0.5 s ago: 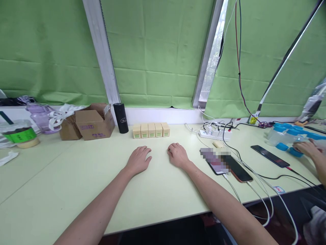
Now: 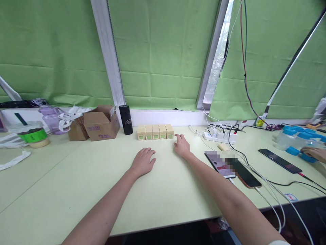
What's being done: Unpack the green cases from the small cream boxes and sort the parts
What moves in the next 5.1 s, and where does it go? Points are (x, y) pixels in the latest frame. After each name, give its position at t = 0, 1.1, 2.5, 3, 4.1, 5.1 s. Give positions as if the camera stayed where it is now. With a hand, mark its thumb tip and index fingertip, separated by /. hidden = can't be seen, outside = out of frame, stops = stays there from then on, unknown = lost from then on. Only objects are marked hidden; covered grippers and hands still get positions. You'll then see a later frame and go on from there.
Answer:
small cream box with green label: (170, 132) (170, 136) (163, 153) (163, 153) (163, 153) (162, 149)
left hand: (155, 158)/(156, 153) (154, 158)/(155, 153) (157, 159)/(159, 149) (155, 156)/(158, 152) (157, 157)/(157, 144) (159, 154)/(162, 149)
right hand: (176, 143)/(175, 136) (172, 139)/(171, 133) (169, 157)/(168, 146) (171, 152)/(169, 146) (170, 154)/(170, 145) (166, 155)/(167, 145)

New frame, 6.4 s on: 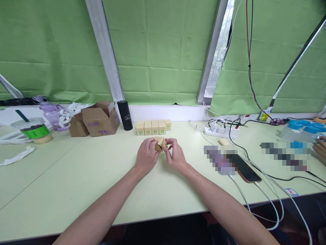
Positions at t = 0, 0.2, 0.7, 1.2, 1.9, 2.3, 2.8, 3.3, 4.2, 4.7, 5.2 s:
small cream box with green label: (161, 145) (161, 144) (161, 144) (160, 144) (160, 145) (160, 145) (161, 145) (159, 144) (153, 141) (153, 139) (159, 143)
small green case: hidden hidden (160, 145) (160, 145) (161, 145) (162, 146) (164, 145) (167, 143) (178, 142) stops
clear plastic holder: hidden hidden hidden hidden hidden hidden hidden (164, 145) (177, 144) stops
left hand: (158, 150)/(159, 143) (157, 150)/(159, 141) (157, 150)/(160, 142) (157, 151)/(160, 138) (156, 152)/(159, 139) (158, 152)/(162, 140) (159, 151)/(162, 140) (157, 150)/(160, 138) (151, 143)/(147, 134) (150, 141)/(152, 135) (154, 142)/(157, 139)
right hand: (166, 149)/(166, 142) (168, 146)/(168, 142) (177, 139)/(178, 135) (168, 151)/(158, 145) (168, 150)/(164, 146) (165, 148)/(165, 145) (168, 144)/(168, 147) (172, 140)/(172, 142) (181, 137)/(179, 137) (164, 145)/(165, 142) (164, 147)/(166, 142)

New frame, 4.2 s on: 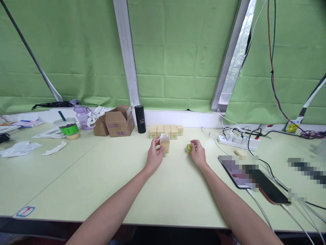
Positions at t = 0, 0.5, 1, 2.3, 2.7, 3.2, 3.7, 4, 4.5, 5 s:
small cream box with green label: (165, 144) (166, 143) (171, 147) (175, 146) (175, 146) (175, 145) (176, 146) (176, 146) (175, 148) (173, 146)
left hand: (163, 146)/(160, 138) (162, 144)/(164, 139) (166, 146)/(169, 143) (172, 153)/(171, 143) (171, 155)/(172, 143) (170, 154)/(169, 144) (165, 149)/(170, 145) (167, 151)/(169, 144) (170, 151)/(169, 145) (168, 149)/(165, 144)
right hand: (193, 143)/(191, 142) (176, 150)/(177, 146) (176, 152)/(177, 146) (177, 151)/(178, 147) (178, 149)/(179, 148) (179, 148)/(179, 148) (179, 147)/(178, 149) (178, 148)/(179, 149) (177, 149)/(180, 148) (176, 151)/(177, 149)

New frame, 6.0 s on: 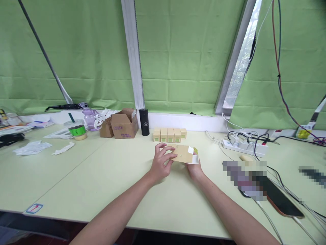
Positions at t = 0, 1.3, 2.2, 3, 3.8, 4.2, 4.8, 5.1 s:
small cream box with green label: (182, 154) (148, 144) (143, 147) stops
small green case: (195, 151) (195, 151) (195, 151) (191, 147) (185, 149) (180, 151) (175, 153) (174, 155)
clear plastic holder: (195, 154) (195, 154) (195, 154) (191, 150) (183, 150) (180, 153) (176, 156) (175, 157)
left hand: (173, 160)/(178, 158) (143, 144)/(142, 145) (137, 144)/(135, 145) (165, 155)/(168, 154) (168, 154)/(170, 153) (169, 151)/(171, 149) (172, 152)/(172, 151) (171, 153)/(172, 152)
right hand: (182, 153)/(183, 148) (179, 155)/(179, 154) (197, 154)/(201, 146) (189, 151)/(193, 146) (188, 150)/(184, 149) (181, 154)/(185, 145) (176, 159)/(181, 148) (176, 160)/(179, 152)

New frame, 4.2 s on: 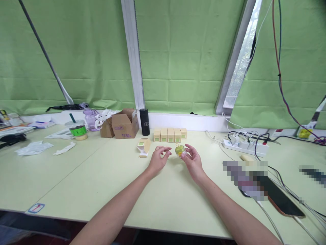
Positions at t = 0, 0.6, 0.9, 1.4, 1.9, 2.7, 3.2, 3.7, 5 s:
small green case: (180, 150) (176, 153) (175, 155) (174, 157) (172, 152) (165, 151) (166, 152) (166, 153) (177, 151)
clear plastic holder: (180, 153) (176, 156) (175, 157) (175, 160) (175, 158) (197, 148) (198, 149) hidden (198, 149)
small white rounded insert: hidden hidden hidden hidden hidden (169, 152) (169, 153) (169, 153) (180, 153)
left hand: (169, 151)/(171, 149) (172, 152)/(172, 150) (171, 153)/(172, 152) (171, 155)/(173, 156) (168, 151)/(169, 151) (164, 150)/(162, 152) (165, 151)/(163, 152) (165, 154)/(165, 153) (172, 144)/(170, 145)
right hand: (182, 154)/(186, 145) (177, 159)/(182, 148) (176, 160)/(179, 151) (175, 164)/(175, 153) (177, 161)/(176, 152) (199, 151)/(199, 144) (200, 152)/(200, 144) (186, 152)/(181, 142) (180, 152)/(181, 148)

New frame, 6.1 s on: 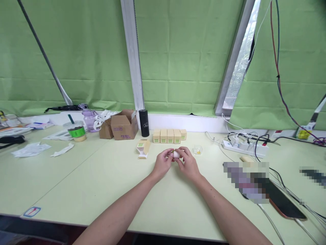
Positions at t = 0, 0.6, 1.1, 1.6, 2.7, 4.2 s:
small green case: (173, 154) (173, 155) (173, 155) (173, 154) (167, 149) (168, 150)
small white rounded insert: (176, 154) (177, 156) (177, 156) (177, 154) (186, 148) (185, 148)
left hand: (174, 153)/(175, 150) (174, 155)/(177, 151) (173, 155)/(175, 151) (177, 157)/(175, 151) (169, 151)/(166, 144) (170, 151)/(167, 146)
right hand: (178, 158)/(174, 151) (178, 158)/(174, 154) (177, 158)/(175, 154) (176, 154)/(176, 152) (189, 146)/(184, 149) (189, 152)/(184, 147)

